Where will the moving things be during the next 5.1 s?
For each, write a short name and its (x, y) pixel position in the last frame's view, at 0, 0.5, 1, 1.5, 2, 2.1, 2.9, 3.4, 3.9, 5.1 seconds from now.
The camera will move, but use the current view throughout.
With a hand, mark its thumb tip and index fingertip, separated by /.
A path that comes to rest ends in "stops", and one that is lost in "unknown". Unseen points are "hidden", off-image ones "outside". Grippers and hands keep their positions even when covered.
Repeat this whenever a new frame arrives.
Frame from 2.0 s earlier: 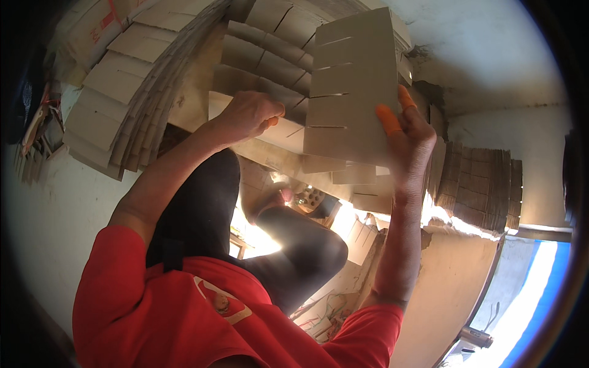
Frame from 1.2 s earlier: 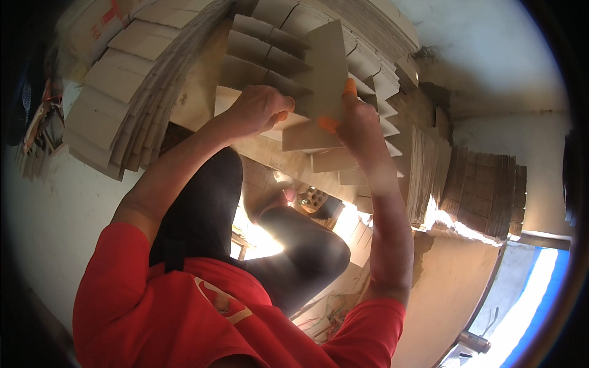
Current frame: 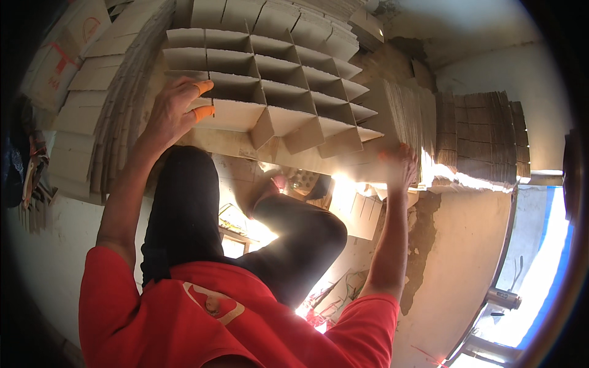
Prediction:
cardboard divider grid: (267, 85) (257, 82) (236, 79) (176, 67) (171, 69) (167, 69) (229, 70) (231, 68) (236, 73) (89, 91)
short slotted cardboard sheet: (260, 87) (260, 84) (258, 83) hidden hidden hidden (257, 67) (259, 66) hidden hidden
short slotted cardboard sheet: (375, 124) (389, 115) (420, 51) (250, 39) (242, 44) (237, 47) (219, 56) (221, 66) hidden hidden
left hand: (207, 109)/(207, 87) (204, 108)/(200, 85) (197, 108)/(196, 87) (199, 105)/(201, 101) (200, 106)/(201, 100) (198, 105)/(201, 98) (201, 101)/(205, 94) (200, 103)/(203, 88) (208, 67)/(231, 37) (113, 82)/(114, 78)
right hand: (384, 151)/(402, 145) (407, 144)/(407, 144) (438, 104)/(439, 101) (282, 54)/(295, 18) (269, 56)/(280, 21) (258, 58)/(266, 21) (225, 94)/(225, 81) (219, 108)/(226, 72) (284, 79)/(308, 60) (385, 147)/(398, 139)

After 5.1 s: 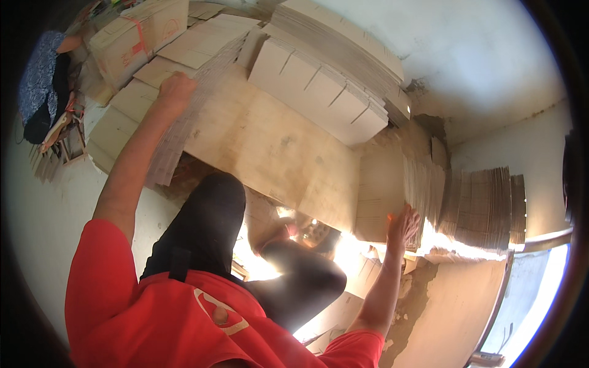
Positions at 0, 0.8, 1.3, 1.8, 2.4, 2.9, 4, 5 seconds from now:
cardboard divider grid: (161, 87) (224, 67) stops
short slotted cardboard sheet: (380, 191) (423, 143) (414, 133) (417, 133) (404, 126) (395, 129) (396, 126) (389, 130)
long slotted cardboard strip: (313, 92) (313, 92) (309, 96) (311, 95) (304, 106) (306, 115) (315, 160) (315, 162)
long slotted cardboard strip: hidden hidden hidden hidden (326, 89) (326, 89) (316, 96) (327, 120)
left hand: (178, 89)/(181, 86) (339, 107)/(349, 95) (342, 100)/(347, 100) (345, 96)/(352, 95) (340, 125)/(340, 126) (343, 137)/(344, 138) (343, 97)/(350, 95) (357, 133)/(362, 133)
right hand: (394, 216)/(408, 209) (407, 180)/(429, 177) (400, 169)/(421, 167) (401, 169)/(423, 166) (394, 164)/(418, 155) (388, 165)/(405, 154) (378, 169)/(391, 161) (379, 172)/(389, 162)

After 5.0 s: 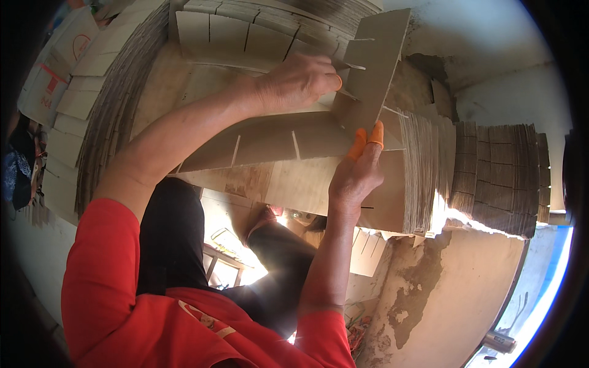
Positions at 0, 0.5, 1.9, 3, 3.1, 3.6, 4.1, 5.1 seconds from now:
short slotted cardboard sheet: (371, 78) (379, 84) (353, 85) (362, 84) (361, 86) (363, 91) (356, 100) (332, 130)
long slotted cardboard strip: (271, 140) (280, 150) (263, 160) (272, 165) (271, 166) (264, 188) (265, 191) (248, 179)
long slotted cardboard strip: (262, 83) (287, 126) (264, 136) (275, 137) (274, 138) (270, 158) (271, 162) (249, 165)
long slotted cardboard strip: (258, 41) (258, 41) (261, 82) (282, 101) (278, 102) (266, 117) (269, 134) (256, 150)
long slotted cardboard strip: hidden hidden (261, 35) (262, 44) (261, 49) (257, 54) (268, 62) (264, 77)
left hand: (321, 89)/(327, 88) (327, 86)/(328, 63) (313, 83)/(315, 81) (299, 42)/(306, 38) (301, 50)/(305, 46) (303, 45)/(309, 43) (308, 50)/(310, 50) (225, 123)/(226, 106)
right hand: (362, 141)/(375, 126) (360, 143)/(369, 138) (342, 157)/(349, 139) (349, 153)/(367, 136) (350, 154)/(366, 136) (353, 162)/(367, 144) (351, 168)/(364, 151) (349, 166)/(351, 163)

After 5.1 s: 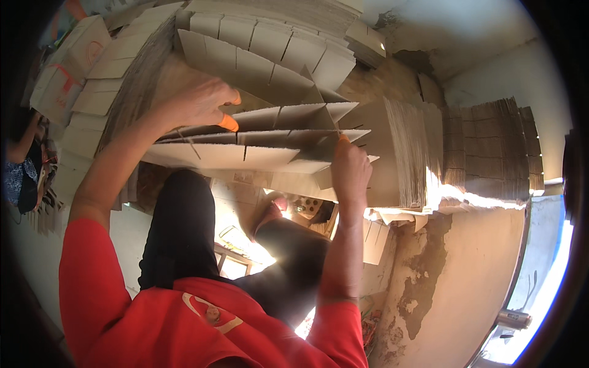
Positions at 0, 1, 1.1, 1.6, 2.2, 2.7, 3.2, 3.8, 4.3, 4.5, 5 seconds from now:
short slotted cardboard sheet: (324, 120) (335, 133) stops
long slotted cardboard strip: (253, 166) (257, 157) (257, 157) (257, 159) (245, 148) (235, 148) (218, 139) stops
long slotted cardboard strip: (253, 154) (250, 138) (251, 131) (246, 154) (212, 109) stops
long slotted cardboard strip: (262, 120) (229, 88) stops
long slotted cardboard strip: (262, 75) (257, 67) (257, 67) (257, 67) (257, 67) (257, 67) (234, 59) (239, 67) (236, 66) (239, 65) (241, 67)
short slotted cardboard sheet: (375, 152) (380, 142) (380, 143) (381, 141) (348, 88) (327, 92) (318, 92) (321, 95) (303, 94) (300, 97) (292, 99)
left hand: (231, 116)/(230, 102) (204, 122)/(208, 114) (206, 111)/(212, 105) (219, 150)/(222, 131) (227, 132)/(213, 126) (226, 130)/(211, 124) (247, 48)/(242, 43) (236, 61)/(234, 59) (246, 65)/(245, 52) (247, 68)/(254, 51) (247, 62)/(242, 60)
right hand: (342, 147)/(343, 145) (395, 170)/(404, 173) (398, 168)/(405, 173) (405, 164)/(406, 174) (389, 143)/(406, 116) (367, 142)/(382, 109) (352, 136)/(369, 103) (355, 138)/(367, 104) (328, 129)/(331, 97) (321, 132)/(323, 101) (307, 148)/(303, 119)

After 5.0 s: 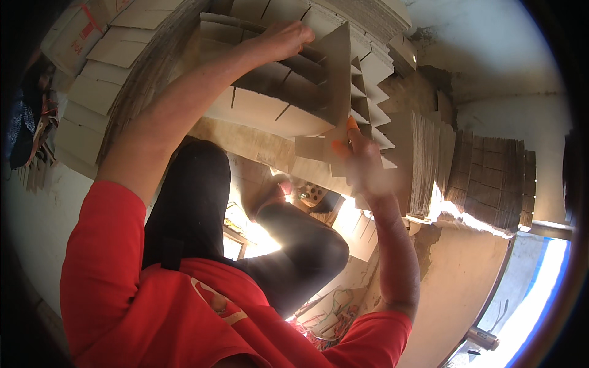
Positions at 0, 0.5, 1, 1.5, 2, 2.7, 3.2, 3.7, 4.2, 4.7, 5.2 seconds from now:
long slotted cardboard strip: (283, 115) (283, 115) (283, 115) (283, 115) (283, 115) (285, 134) (283, 134) (279, 127) stops
long slotted cardboard strip: (285, 85) (285, 85) (285, 85) (285, 85) (285, 85) (285, 85) (285, 85) (262, 92) (268, 93) (281, 94) (281, 94)
long slotted cardboard strip: (294, 66) (294, 66) (294, 66) (294, 66) (294, 66) (294, 66) (294, 66) (294, 66) (294, 66) (265, 63) (277, 62)
short slotted cardboard sheet: (333, 92) (339, 96) (340, 94) (333, 108) (333, 116) stops
short slotted cardboard sheet: hidden hidden hidden (398, 156) (395, 155) (393, 96) (336, 78) (333, 74) (331, 77) (307, 79) (287, 89)
left hand: (294, 44)/(291, 41) (291, 44)/(296, 43) (294, 43)/(298, 40) (292, 47)/(293, 42) (272, 42)/(274, 36) (256, 112)/(268, 102) (257, 116)/(261, 114) (263, 79)/(264, 73) (251, 75)/(256, 71) (249, 56)/(253, 52) (255, 47)/(264, 38)
right hand: (342, 144)/(344, 116) (355, 145)/(357, 113) (353, 143)/(355, 112) (341, 147)/(340, 138) (402, 183)/(417, 176) (427, 139)/(451, 115) (372, 108)/(392, 77) (368, 99)/(386, 71) (365, 102)/(378, 78) (335, 99)/(342, 71) (287, 124)/(291, 87)

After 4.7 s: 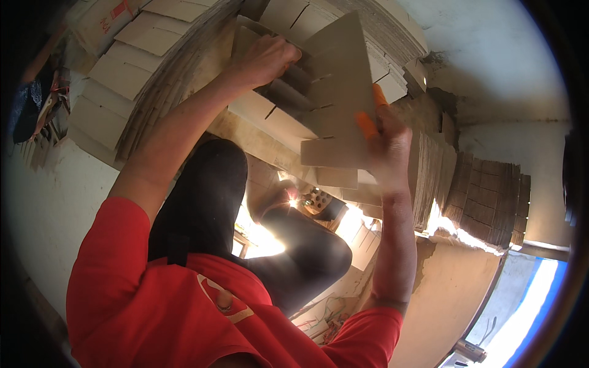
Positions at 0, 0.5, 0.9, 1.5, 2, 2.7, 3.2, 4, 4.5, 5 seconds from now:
short slotted cardboard sheet: (386, 149) (386, 149) (386, 149) (386, 149) (386, 149) (386, 149) (386, 149) (386, 149) (382, 141) (379, 133)
long slotted cardboard strip: (294, 133) (294, 133) (294, 133) (309, 135) (312, 137) (305, 131) (273, 118) (266, 117) (266, 117) (304, 125)
long slotted cardboard strip: (293, 99) (293, 99) (293, 99) (293, 99) (293, 99) (293, 99) (293, 99) (267, 74) (273, 67) (278, 60)
long slotted cardboard strip: (296, 74) (304, 73) (308, 80) (308, 80) (308, 80) (308, 80) (308, 80) (308, 80) hidden hidden
short slotted cardboard sheet: (337, 178) (337, 178) (337, 178) (337, 178) (337, 178) (337, 178) (337, 178) (337, 178) (337, 178) (325, 171)
short slotted cardboard sheet: (341, 97) (317, 102) (305, 150) stops
short slotted cardboard sheet: hidden (408, 172) (402, 168) (406, 161) (411, 163) (385, 79) (316, 56) (302, 54) (275, 61) (273, 89)
left hand: (280, 64)/(284, 61) (286, 56)/(296, 49) (254, 81)/(265, 63) (251, 87)/(259, 73) (249, 86)/(257, 72) (251, 93)/(258, 78) (256, 92)/(259, 88) (255, 90)/(262, 85) (260, 86)/(265, 81) (266, 91)/(271, 80)
right hand: (361, 117)/(369, 93) (311, 134)/(319, 100) (413, 189)/(423, 182) (414, 187)/(418, 192) (423, 180)/(421, 193) (433, 121)/(445, 105) (359, 71)/(369, 50) (346, 68)/(354, 74) (293, 77)/(298, 72) (299, 81)/(302, 73)

